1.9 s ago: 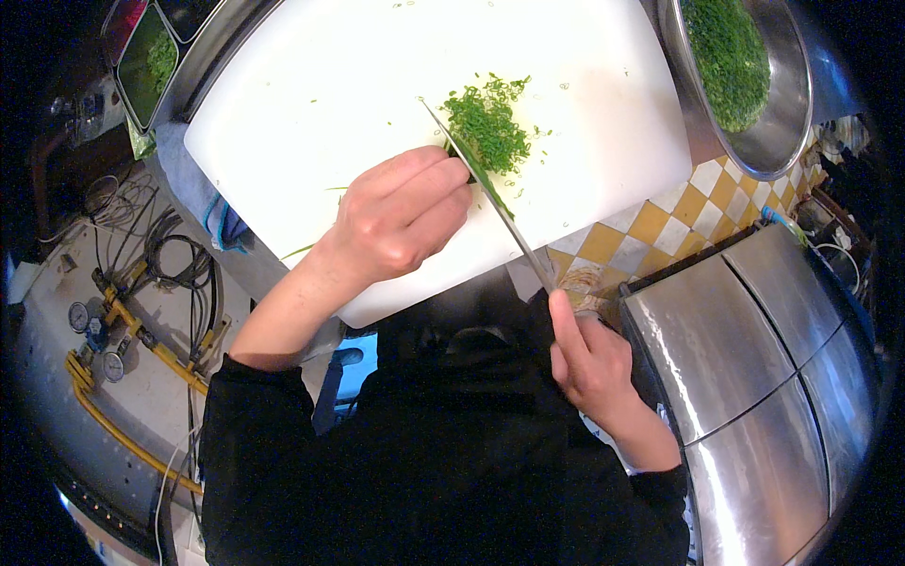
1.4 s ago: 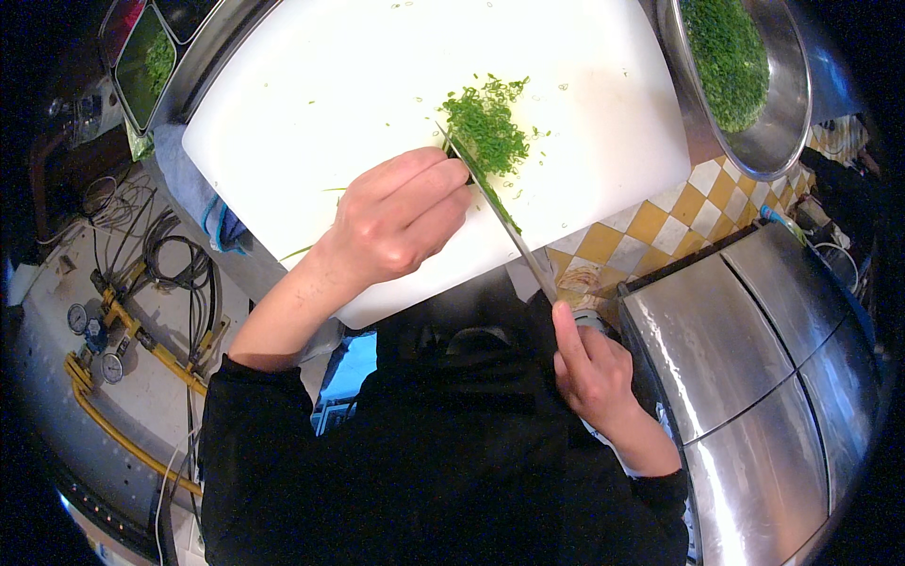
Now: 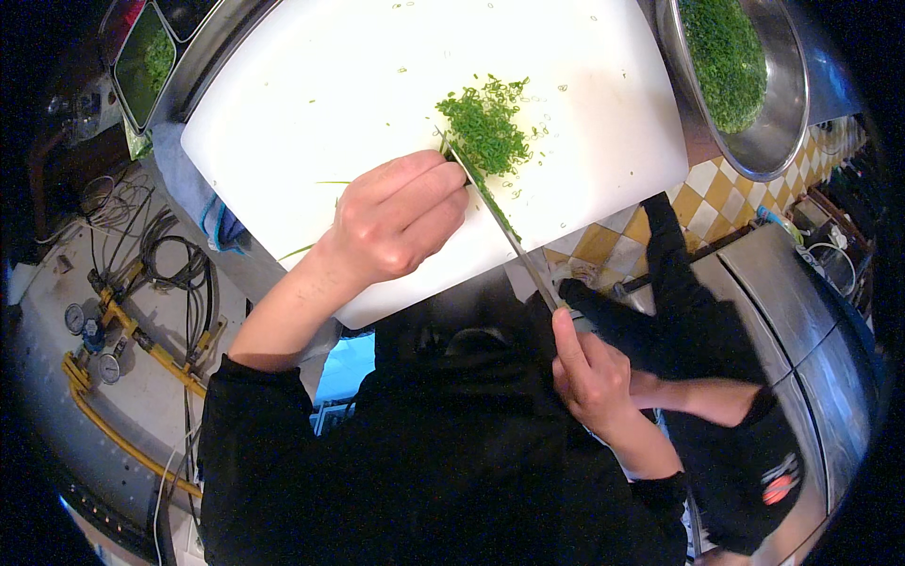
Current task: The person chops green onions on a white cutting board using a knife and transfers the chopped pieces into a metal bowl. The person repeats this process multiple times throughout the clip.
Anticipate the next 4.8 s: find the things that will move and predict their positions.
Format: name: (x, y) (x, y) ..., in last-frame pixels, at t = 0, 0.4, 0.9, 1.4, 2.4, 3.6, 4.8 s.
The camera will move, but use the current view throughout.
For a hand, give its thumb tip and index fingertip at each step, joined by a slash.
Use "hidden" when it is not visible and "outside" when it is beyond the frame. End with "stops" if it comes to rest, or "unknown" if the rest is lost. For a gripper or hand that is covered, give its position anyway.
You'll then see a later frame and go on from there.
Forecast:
long kitchen knife with wooden handle: (518, 246) (509, 230) (513, 242) (514, 251) (515, 247) (513, 244) (771, 146)
bunch of green onion stalks: (393, 192) (393, 193) (388, 197) (390, 197) (390, 193) (390, 194) (319, 185)
left hand: (447, 199)/(452, 190) (449, 195)/(453, 192) (442, 208)/(447, 199) (442, 202)/(450, 193) (443, 205)/(452, 191) (448, 195)/(452, 194) (741, 200)/(790, 149)
right hand: (557, 354)/(551, 311) (561, 338)/(553, 289) (560, 349)/(552, 307) (559, 354)/(551, 317) (555, 354)/(549, 314) (555, 351)/(549, 309) (755, 237)/(771, 197)

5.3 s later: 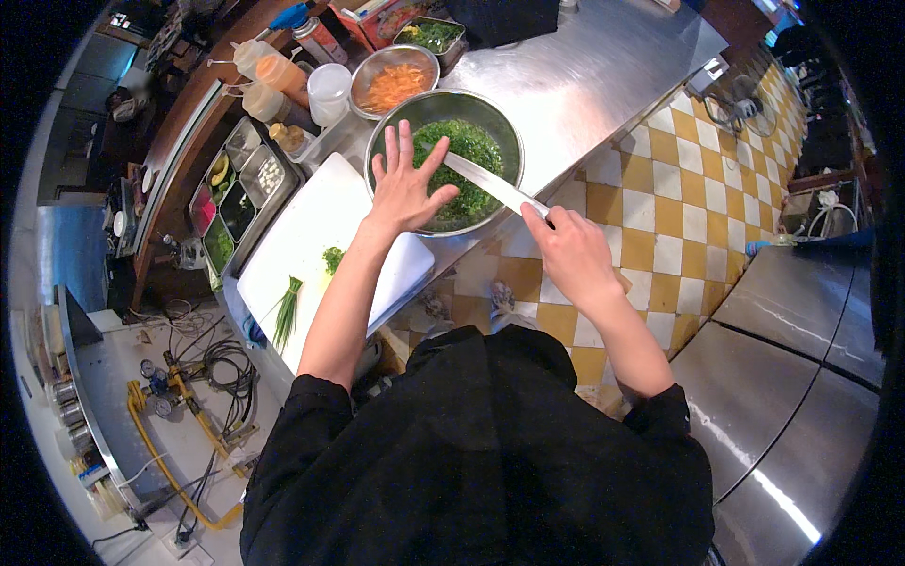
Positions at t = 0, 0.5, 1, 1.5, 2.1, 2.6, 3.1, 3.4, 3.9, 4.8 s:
long kitchen knife with wooden handle: (512, 197) (514, 211) (519, 220) (454, 266) (406, 259) (411, 244) (395, 279) (393, 293) (400, 293) (499, 233)
left hand: (449, 186)/(434, 140) (486, 228)/(475, 160) (376, 142)/(424, 131) (309, 256)/(324, 232) (318, 281)/(315, 259) (321, 273)/(321, 249) (313, 269)/(321, 242) (316, 268)/(321, 243) (323, 249)/(317, 228) (456, 118)/(433, 97)
right hand: (550, 237)/(529, 209) (534, 228)/(512, 216) (533, 250)/(518, 237) (490, 291)/(476, 265) (452, 295)/(421, 266) (454, 281)/(426, 250) (437, 316)/(413, 283) (430, 326)/(407, 294) (430, 311)/(406, 285) (512, 252)/(503, 218)

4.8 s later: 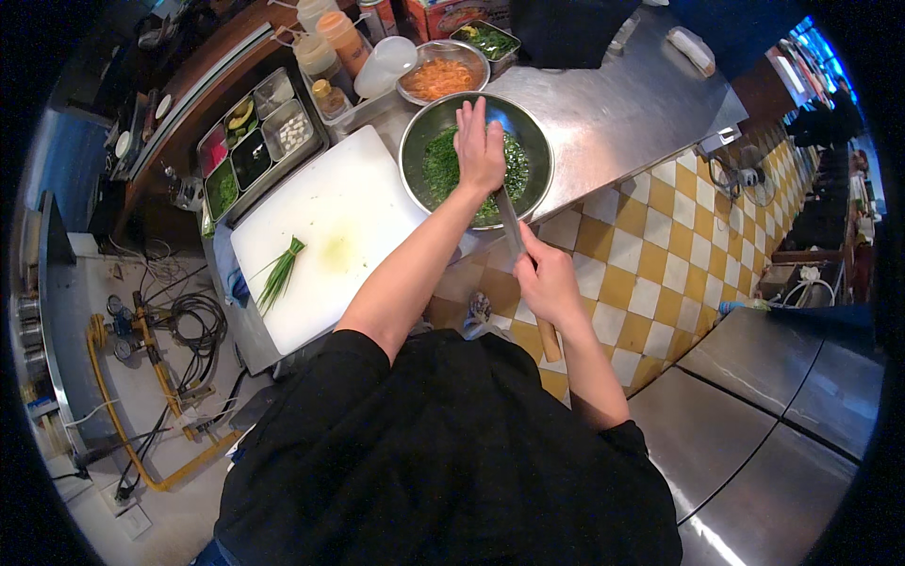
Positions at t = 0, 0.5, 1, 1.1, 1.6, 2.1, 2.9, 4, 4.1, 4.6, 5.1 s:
long kitchen knife with wooden handle: (515, 238) (539, 258) (506, 254) (502, 249) (515, 244) (529, 236) (419, 270) (390, 301) (388, 298) (386, 310) (376, 299)
bunch of green onion stalks: (280, 270) (280, 270) (280, 270) (280, 270) (280, 270) (280, 270) (287, 278) (308, 281) stops
left hand: (497, 123)/(479, 98) (429, 90)/(469, 86) (395, 96)/(446, 84) (384, 103)/(435, 90) (430, 100)/(450, 107) (478, 120)/(479, 134) (316, 269)/(311, 256) (334, 281)/(332, 277) stops
right hand: (525, 258)/(521, 225) (547, 299)/(543, 265) (512, 277)/(508, 249) (509, 279)/(506, 249) (519, 271)/(519, 241) (533, 266)/(535, 236) (450, 302)/(434, 271) (430, 355)/(403, 321) (426, 352)/(401, 318) (423, 365)/(397, 332) (410, 354)/(388, 324)

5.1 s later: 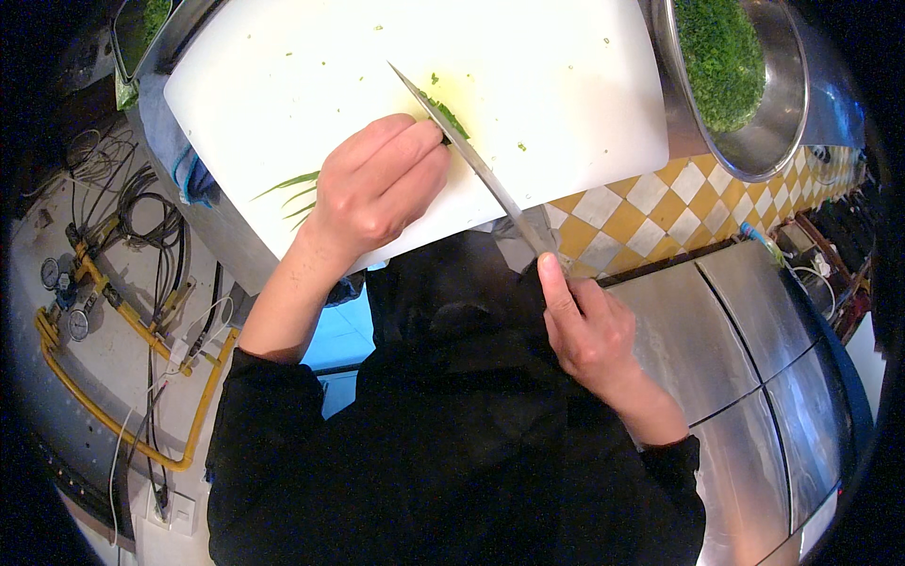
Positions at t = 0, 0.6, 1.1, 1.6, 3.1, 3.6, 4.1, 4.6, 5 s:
long kitchen knife with wooden handle: (498, 190) (485, 185) (482, 164) (493, 189) (492, 188) (472, 153) (476, 156) (500, 193) (480, 171)
right hand: (555, 301)/(537, 259) (546, 299)/(524, 255) (544, 274)/(522, 228) (550, 304)/(532, 260) (547, 302)/(529, 260) (532, 268)/(513, 219) (536, 264)/(515, 216) (550, 303)/(536, 261) (539, 282)/(521, 236)

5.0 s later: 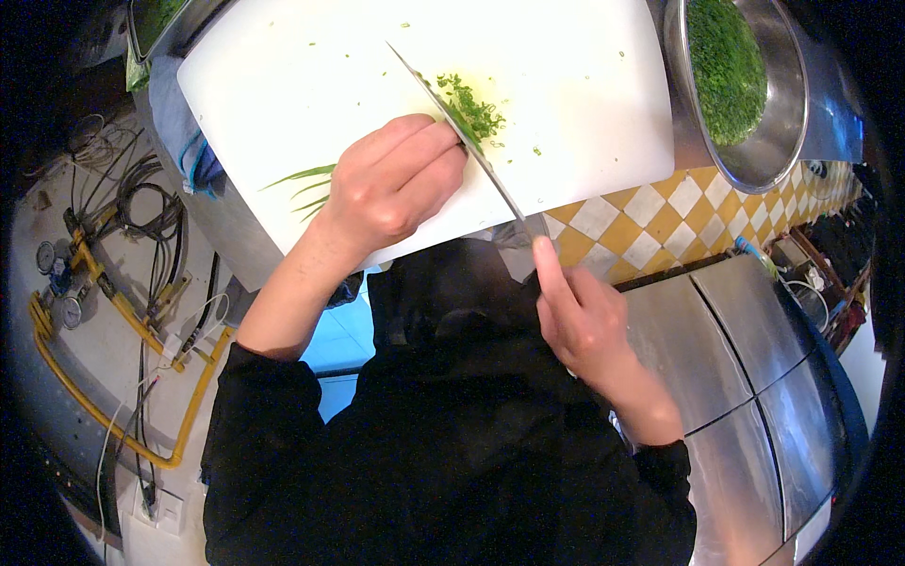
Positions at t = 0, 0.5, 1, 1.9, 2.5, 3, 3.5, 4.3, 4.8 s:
long kitchen knife with wooden handle: (493, 174) (494, 154) (515, 213) (485, 158) (508, 199) (512, 207) (486, 169) (499, 196) (490, 167)
right hand: (546, 287)/(533, 240) (546, 272)/(533, 219) (563, 323)/(552, 281) (545, 271)/(527, 224) (559, 305)/(545, 261) (561, 317)/(547, 274) (548, 284)/(529, 237) (555, 302)/(538, 256) (550, 282)/(533, 234)

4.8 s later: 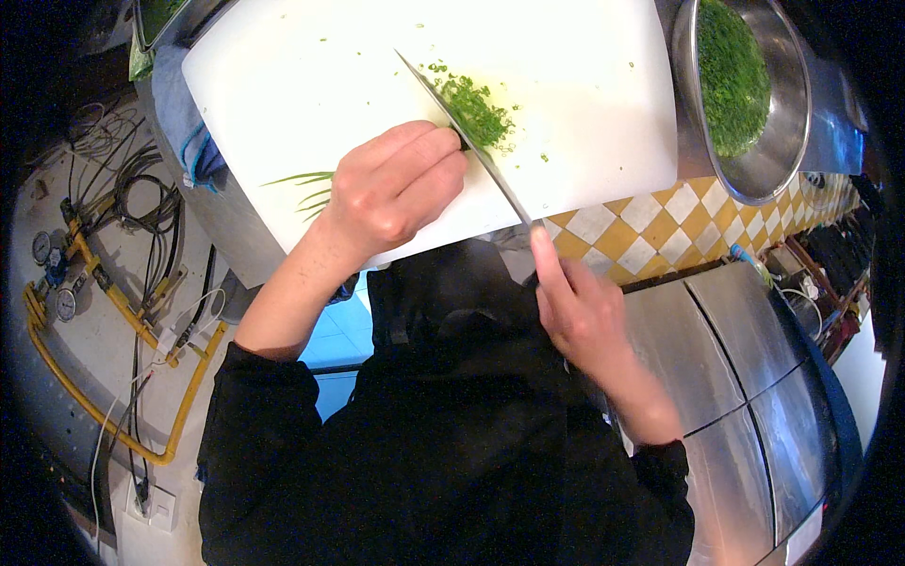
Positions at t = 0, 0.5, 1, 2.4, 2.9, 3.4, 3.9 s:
long kitchen knife with wooden handle: (493, 170) (512, 210) (510, 209) (508, 163) (733, 176) (774, 205) (771, 198)
bunch of green onion stalks: (378, 170) (377, 171) (376, 170) (304, 155) (298, 168) stops
pile of chopped green onions: (478, 112) (478, 112) (478, 112) (487, 101) (496, 105) (506, 110) (506, 110)
left hand: (449, 166)/(455, 159) (450, 164)/(455, 158) (448, 165)/(454, 158) (347, 144)/(343, 136) (650, 188)/(692, 131) (736, 170)/(774, 124) (739, 78)/(749, 12)
right hand: (550, 285)/(534, 238) (556, 311)/(545, 268) (556, 315)/(545, 273) (549, 267)/(543, 215) (715, 268)/(740, 234) (753, 259)/(770, 231) (755, 255)/(763, 226)

